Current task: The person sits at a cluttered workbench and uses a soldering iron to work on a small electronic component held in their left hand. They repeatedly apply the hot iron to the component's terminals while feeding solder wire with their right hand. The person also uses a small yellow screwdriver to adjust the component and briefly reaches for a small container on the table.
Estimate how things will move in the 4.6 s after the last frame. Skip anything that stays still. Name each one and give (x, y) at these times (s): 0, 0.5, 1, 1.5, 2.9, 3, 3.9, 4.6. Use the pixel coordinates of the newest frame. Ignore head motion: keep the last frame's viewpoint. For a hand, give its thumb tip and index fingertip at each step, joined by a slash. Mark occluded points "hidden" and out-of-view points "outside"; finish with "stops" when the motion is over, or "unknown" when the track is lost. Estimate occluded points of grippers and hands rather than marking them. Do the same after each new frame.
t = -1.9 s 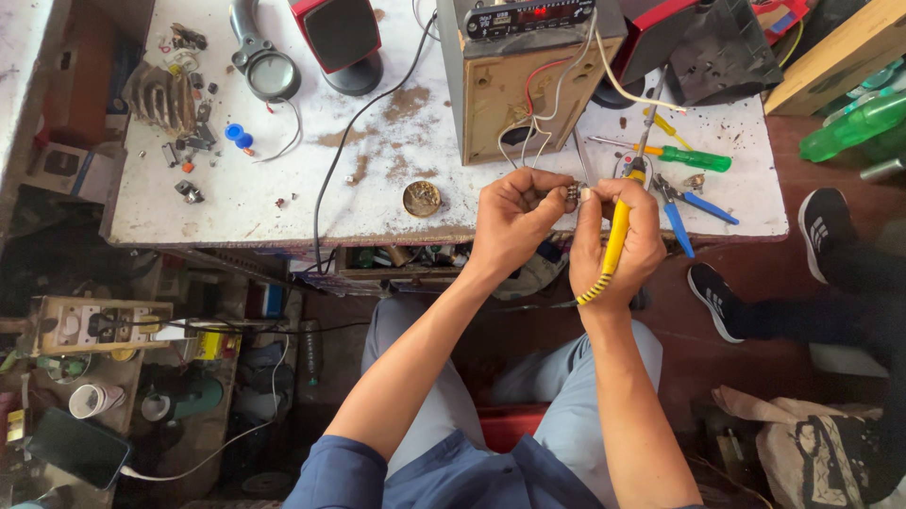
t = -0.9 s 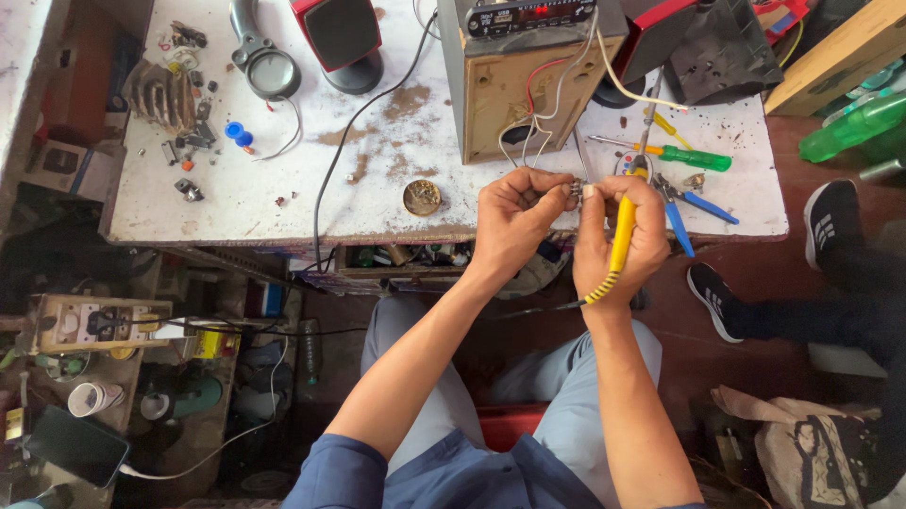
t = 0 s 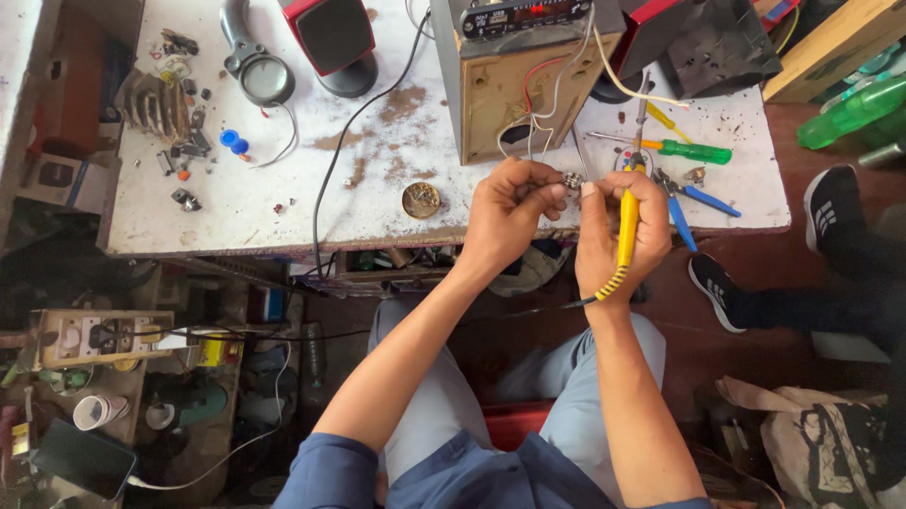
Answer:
yellow soldering iron: (628, 198) (629, 200) (630, 199) (629, 200) (673, 302) (670, 298) (667, 290) (686, 289)
right hand: (590, 187)/(613, 179) (590, 191)/(611, 181) (590, 191)/(611, 184) (590, 191)/(611, 183) (677, 305)/(678, 284) (673, 302)/(674, 281) (673, 290)/(671, 273) (696, 294)/(693, 282)

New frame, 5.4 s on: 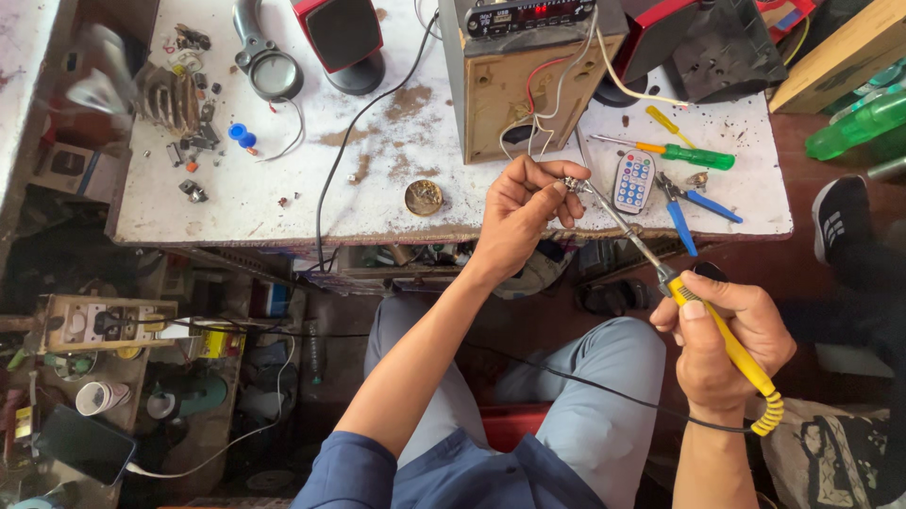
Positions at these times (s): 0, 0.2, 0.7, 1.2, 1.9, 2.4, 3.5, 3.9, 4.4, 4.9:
yellow soldering iron: (682, 294) (683, 294) (667, 296) (665, 294) (664, 289) (665, 289) (716, 244) (637, 208) (635, 205) (638, 201)
left hand: (558, 186)/(551, 189) (559, 187)/(550, 190) (557, 185)/(552, 189) (557, 186)/(553, 189) (557, 186)/(552, 188) (557, 185)/(551, 188) (552, 186)/(547, 189) (559, 192)/(554, 194) (571, 197)/(570, 182) (571, 200)/(572, 191)
right hand: (693, 302)/(689, 288) (693, 300)/(690, 289) (674, 298)/(674, 278) (670, 295)/(671, 275) (671, 289)/(670, 271) (673, 290)/(673, 277) (705, 259)/(703, 244) (596, 205)/(631, 183) (598, 193)/(630, 181) (602, 190)/(632, 179)

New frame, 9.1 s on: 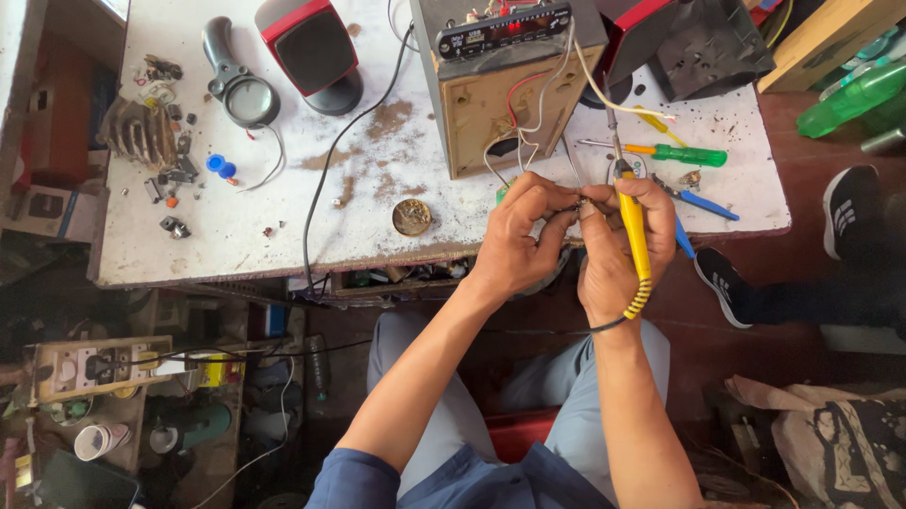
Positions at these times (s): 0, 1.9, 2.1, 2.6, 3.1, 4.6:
yellow soldering iron: (628, 198) (349, 200) (233, 234) (132, 266) stops
small wired metal component: (580, 204) hidden hidden (504, 254) (523, 246) (529, 262)
metal tweezers: (571, 160) hidden hidden (577, 177) (582, 280) (538, 274)
left hand: (568, 215)/(566, 202) (346, 214)/(343, 210) (236, 243)/(239, 243) (454, 320)/(456, 309) (512, 248)/(520, 233) (518, 252)/(526, 249)

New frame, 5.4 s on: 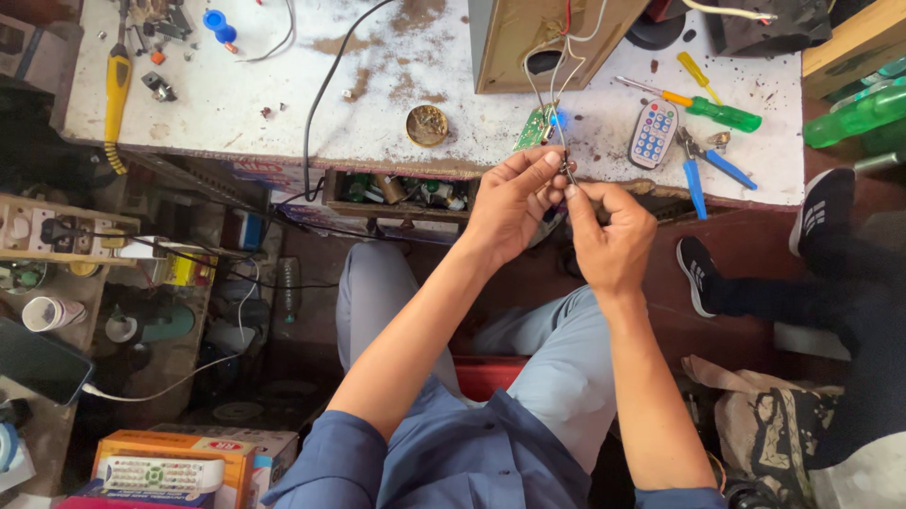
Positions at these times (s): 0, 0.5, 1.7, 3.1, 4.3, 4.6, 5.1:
metal tweezers: (572, 181) (575, 178) (577, 182) (569, 179) (568, 178) (568, 182) (626, 129)
right hand: (572, 187)/(570, 191) (576, 186)/(573, 197) (583, 192)/(572, 204) (573, 188)/(562, 200) (567, 184)/(560, 194) (572, 191)/(564, 200) (619, 145)/(630, 123)

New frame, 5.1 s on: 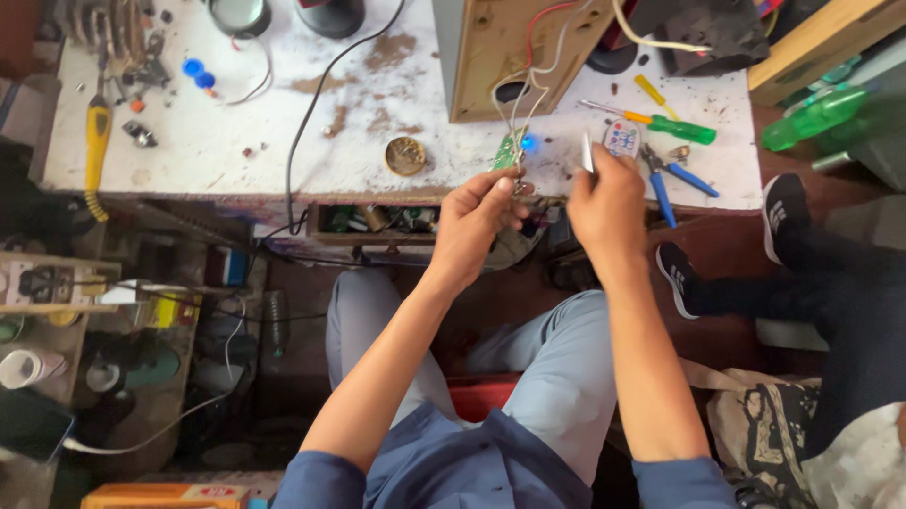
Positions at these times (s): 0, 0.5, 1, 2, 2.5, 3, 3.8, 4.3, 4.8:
small wired metal component: (521, 187) (517, 188) (538, 190) (515, 176) (515, 176) (515, 176) (515, 176) (520, 171) (533, 172)
metal tweezers: (587, 153) (568, 132) (566, 152) stops
small round flux tin: (405, 156) (405, 156) (405, 156) (402, 159) (440, 208) (447, 220) (387, 166) (396, 161) (396, 161)
small yellow screwdriver: (653, 93) (653, 93) (653, 93) (640, 82) (541, 191) (480, 214) (562, 185) (566, 200) (568, 203)
left hand: (507, 182)/(521, 169) (514, 202)/(522, 177) (531, 205)/(539, 177) (416, 174)/(385, 134) (459, 214)/(425, 198) (466, 224)/(430, 212) (411, 177)/(362, 153) (526, 190)/(515, 168) (527, 181)/(531, 162)
right hand: (582, 167)/(590, 147) (565, 140)/(577, 122) (564, 193)/(570, 182) (654, 94)/(658, 89) (557, 192)/(573, 176) (484, 214)/(496, 208) (594, 200)/(595, 199) (583, 219)/(584, 207) (568, 219)/(574, 207)

